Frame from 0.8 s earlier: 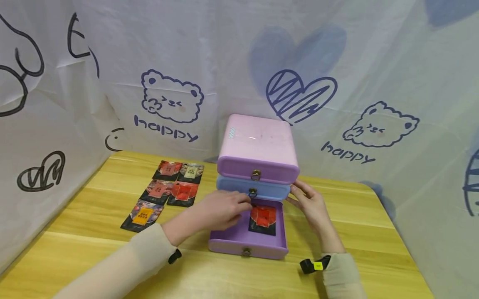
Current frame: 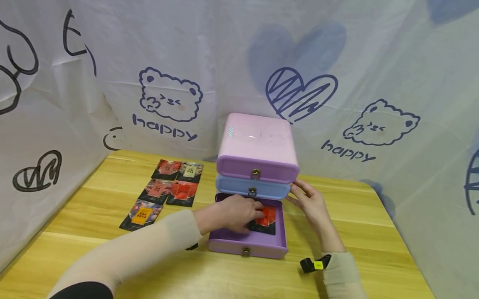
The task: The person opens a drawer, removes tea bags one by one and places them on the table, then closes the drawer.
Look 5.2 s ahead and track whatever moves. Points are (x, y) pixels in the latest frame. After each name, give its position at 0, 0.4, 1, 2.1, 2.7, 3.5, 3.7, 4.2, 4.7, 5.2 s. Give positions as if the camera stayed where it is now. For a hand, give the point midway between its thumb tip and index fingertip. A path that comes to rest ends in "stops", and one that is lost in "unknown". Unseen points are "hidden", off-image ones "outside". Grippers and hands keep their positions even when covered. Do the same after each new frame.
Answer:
red and black tea bag: (264, 219) (266, 219) (264, 219) (263, 217) (257, 215) (235, 208) (225, 205) (196, 200) (182, 208) (180, 214)
left hand: (255, 221) (257, 222) (254, 221) (253, 211) (249, 208) (225, 205) (214, 203) (186, 200) (173, 208) (173, 213)

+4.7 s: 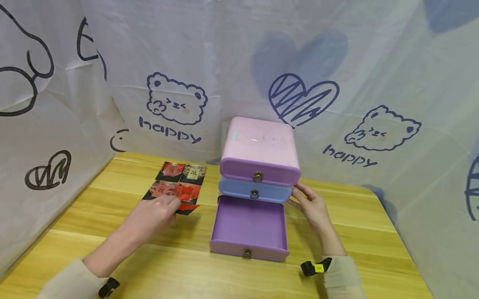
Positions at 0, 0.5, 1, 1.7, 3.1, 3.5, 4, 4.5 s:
red and black tea bag: (186, 208) (183, 215) (184, 215) (184, 218) hidden (177, 219) stops
left hand: (177, 208) (176, 213) (175, 216) (179, 224) (207, 216) (232, 225) (257, 251) (254, 260)

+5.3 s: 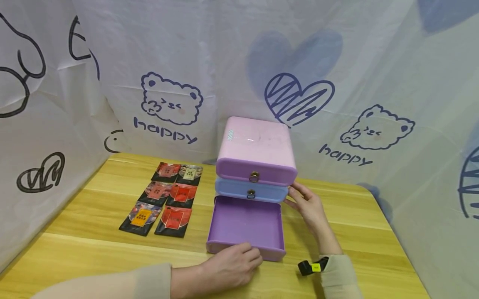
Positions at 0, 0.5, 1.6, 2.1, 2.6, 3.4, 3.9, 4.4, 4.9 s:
purple plastic drawer: (246, 230) (246, 230) (246, 228) (246, 224) (247, 220) (248, 213) (248, 209) stops
left hand: (250, 259) (248, 260) (248, 259) (248, 249) (250, 241) (249, 224) (249, 216) (249, 213) (248, 211)

